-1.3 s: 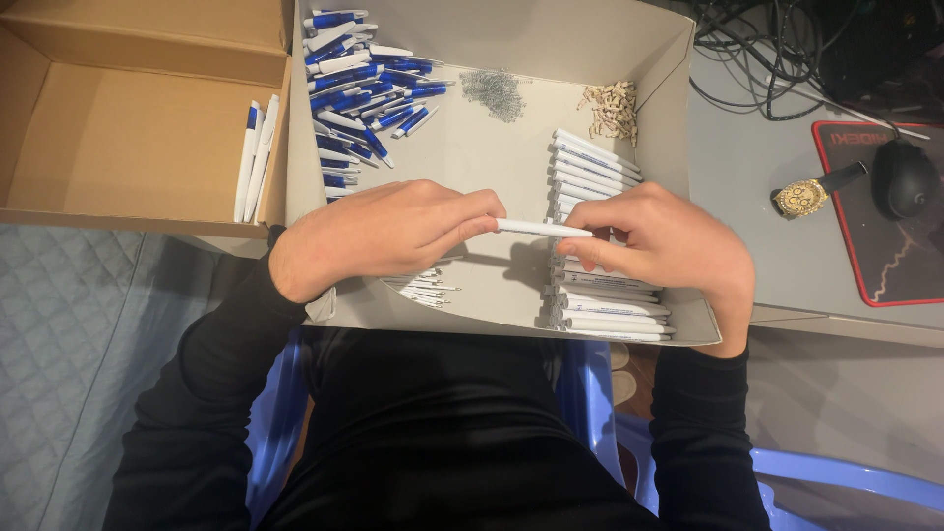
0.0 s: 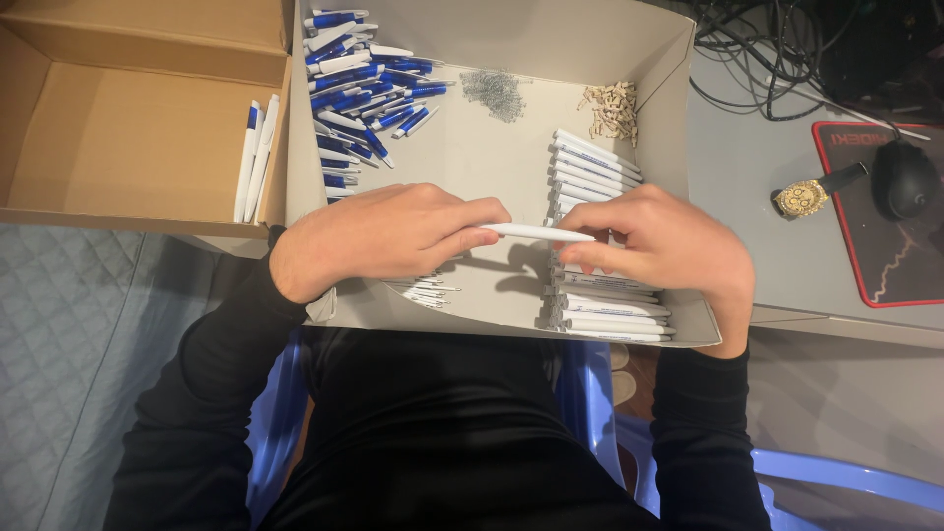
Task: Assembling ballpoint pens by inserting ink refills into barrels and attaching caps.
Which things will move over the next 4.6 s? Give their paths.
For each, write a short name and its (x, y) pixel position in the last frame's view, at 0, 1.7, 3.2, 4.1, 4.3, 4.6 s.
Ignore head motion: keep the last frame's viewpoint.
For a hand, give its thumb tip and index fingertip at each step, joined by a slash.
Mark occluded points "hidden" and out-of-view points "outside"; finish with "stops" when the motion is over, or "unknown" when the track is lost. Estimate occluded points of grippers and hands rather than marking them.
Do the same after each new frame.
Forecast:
assembled white pen with blue cap: (509, 230) (171, 79) (235, 161) (234, 136) stops
left hand: (488, 232)/(515, 225) outside/(162, 0) (248, 117)/(232, 112) (449, 261)/(439, 254) (457, 264)/(447, 256) (454, 253)/(455, 253)
right hand: (563, 251)/(560, 254) (583, 240)/(568, 253) (585, 255)/(574, 270) (593, 257)/(599, 274) (590, 261)/(605, 274) (584, 252)/(608, 268)

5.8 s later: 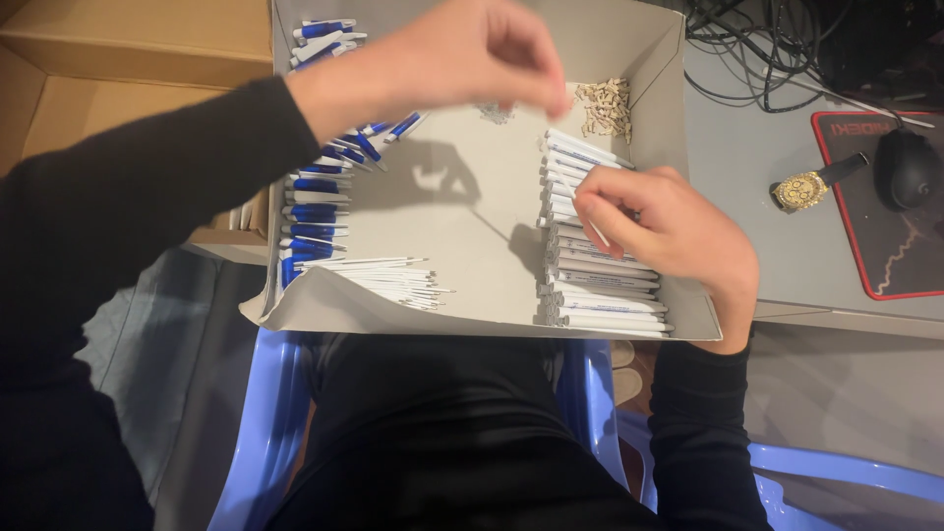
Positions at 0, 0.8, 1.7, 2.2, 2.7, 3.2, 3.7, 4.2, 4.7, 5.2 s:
thin white ink refill: (587, 217) (553, 219) (582, 197) (583, 201) (582, 201) (595, 199) (604, 192) (601, 183) (631, 166) (635, 175)
small metal spring: hidden hidden hidden (553, 134) (558, 145) (567, 153) (567, 157) (578, 163) (608, 155) (611, 166)
left hand: (566, 101)/(555, 108) (484, 62)/(501, 64) unknown
right hand: (586, 202)/(600, 239) (570, 231)/(539, 210) (599, 205)/(563, 180) (580, 202)/(578, 196) (580, 204)/(579, 197) (583, 194)/(587, 188) (590, 185)/(594, 188) (592, 181)/(593, 186) (608, 160)/(619, 169) (617, 175)/(626, 173)

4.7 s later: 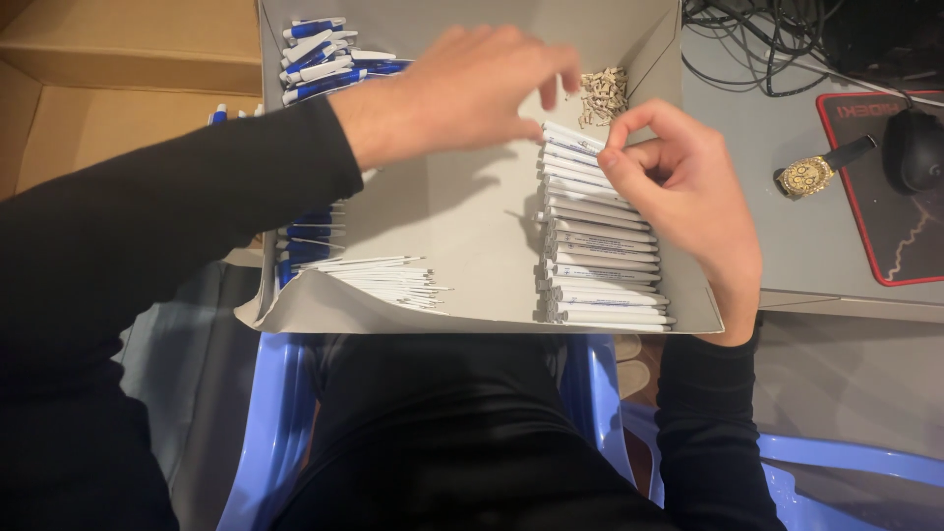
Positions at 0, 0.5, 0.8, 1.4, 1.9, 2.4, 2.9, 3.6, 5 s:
thin white ink refill: (627, 159) (632, 168) (637, 164) (638, 165) (634, 160) (537, 184) (503, 185) (490, 184) hidden
small metal spring: (603, 149) (607, 160) (612, 153) (603, 150) (598, 153) (503, 192) hidden hidden hidden
white pen barrel: (580, 139) (580, 139) (583, 137) (541, 150) (442, 182) (446, 207) (437, 208) stops
left hand: (539, 138)/(564, 101) (525, 101)/(536, 111) (540, 104)/(542, 121) unknown
right hand: (604, 154)/(615, 163) (613, 169)/(622, 166) (617, 158)/(640, 166) (600, 158)/(611, 158) (598, 156)/(617, 153) (540, 201)/(533, 191) (531, 177)/(502, 185) (533, 167)/(535, 186) (575, 73)/(599, 106)

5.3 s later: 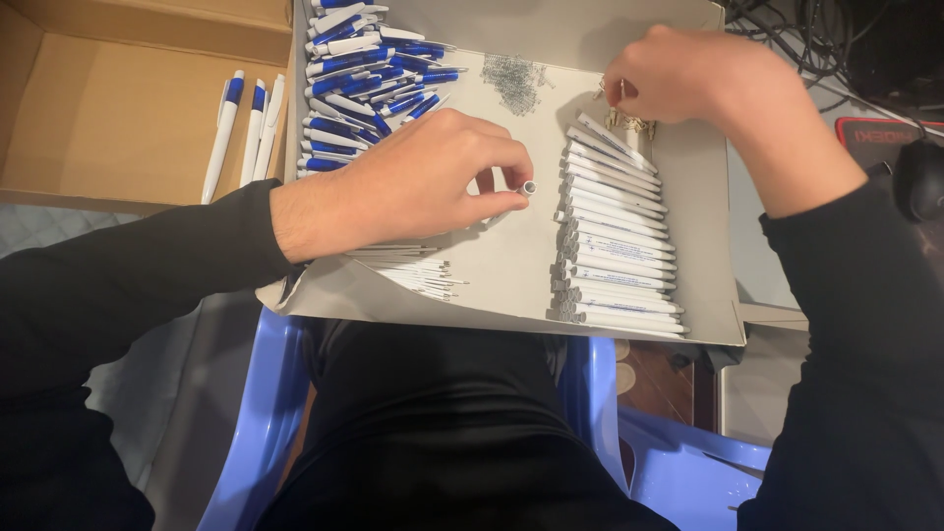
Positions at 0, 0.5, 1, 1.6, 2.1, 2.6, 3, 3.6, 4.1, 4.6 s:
small cream plastic clicker piece: hidden hidden hidden hidden hidden hidden (597, 53) (533, 161) (525, 172) (522, 176)
left hand: (524, 201)/(514, 200) (516, 193)/(529, 165) (515, 190)/(519, 174) (508, 178)/(490, 177) (448, 155)/(479, 181) (446, 159)/(481, 179) (517, 174)/(493, 179) (516, 189)/(498, 156) stops
right hand: (635, 92)/(618, 109) (617, 117)/(611, 127) (631, 95)/(637, 106) (617, 91)/(609, 104) (617, 82)/(611, 91) (613, 72)/(613, 76) (617, 65)/(597, 61) (541, 164)/(540, 167) (538, 171)/(538, 174) (535, 175)/(534, 179)

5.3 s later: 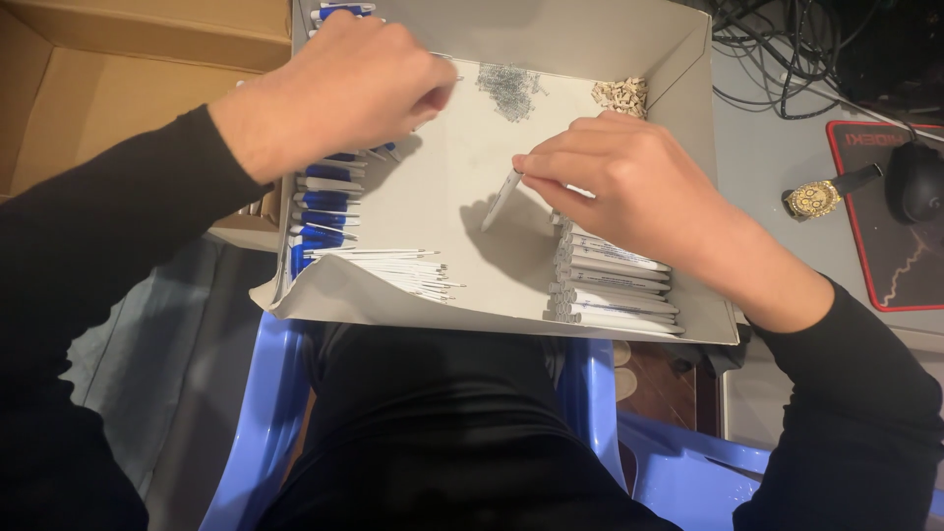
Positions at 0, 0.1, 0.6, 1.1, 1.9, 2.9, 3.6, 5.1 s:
white pen barrel: (503, 196) (502, 196) (501, 201) (503, 204) (538, 170) (560, 187) (524, 199) (521, 213)
blue pen cap with white clip: hidden hidden (427, 111) (453, 107) (478, 143) (489, 181) (444, 196) (443, 209)
left hand: (421, 96)/(418, 108) (405, 100)/(406, 115) (407, 115)/(407, 115) (449, 118)/(446, 108) (477, 155)/(478, 149) (507, 187)/(497, 203) (447, 193)/(436, 218) (468, 223)/(463, 207)
right hand: (527, 176)/(519, 169) (526, 180)/(520, 171) (522, 187)/(526, 178) (521, 204)/(506, 192) (523, 178)/(517, 173) (536, 208)/(541, 161) (593, 217)/(589, 206) (586, 219)/(580, 229)

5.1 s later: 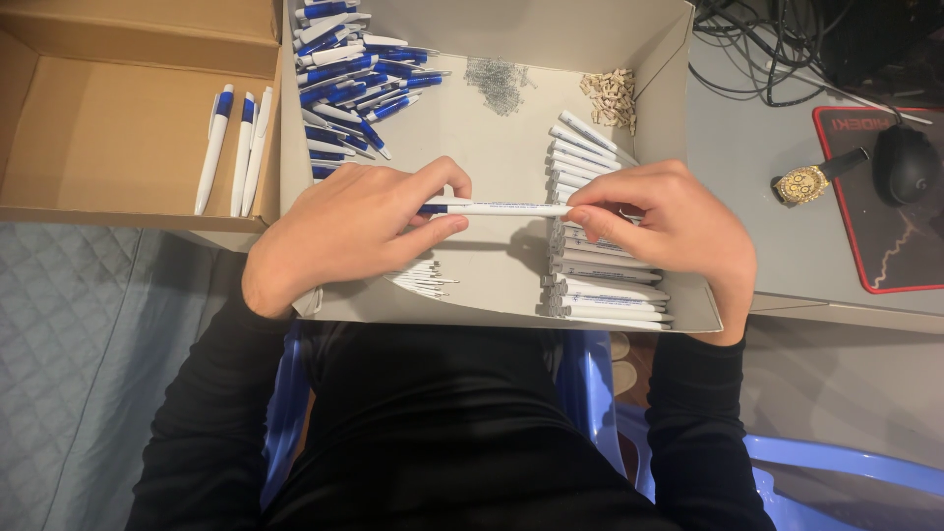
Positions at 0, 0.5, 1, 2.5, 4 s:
left hand: (457, 221)/(452, 206) (459, 213)/(453, 207) (455, 205)/(435, 225) (459, 225)/(446, 224) (458, 210)/(439, 230)

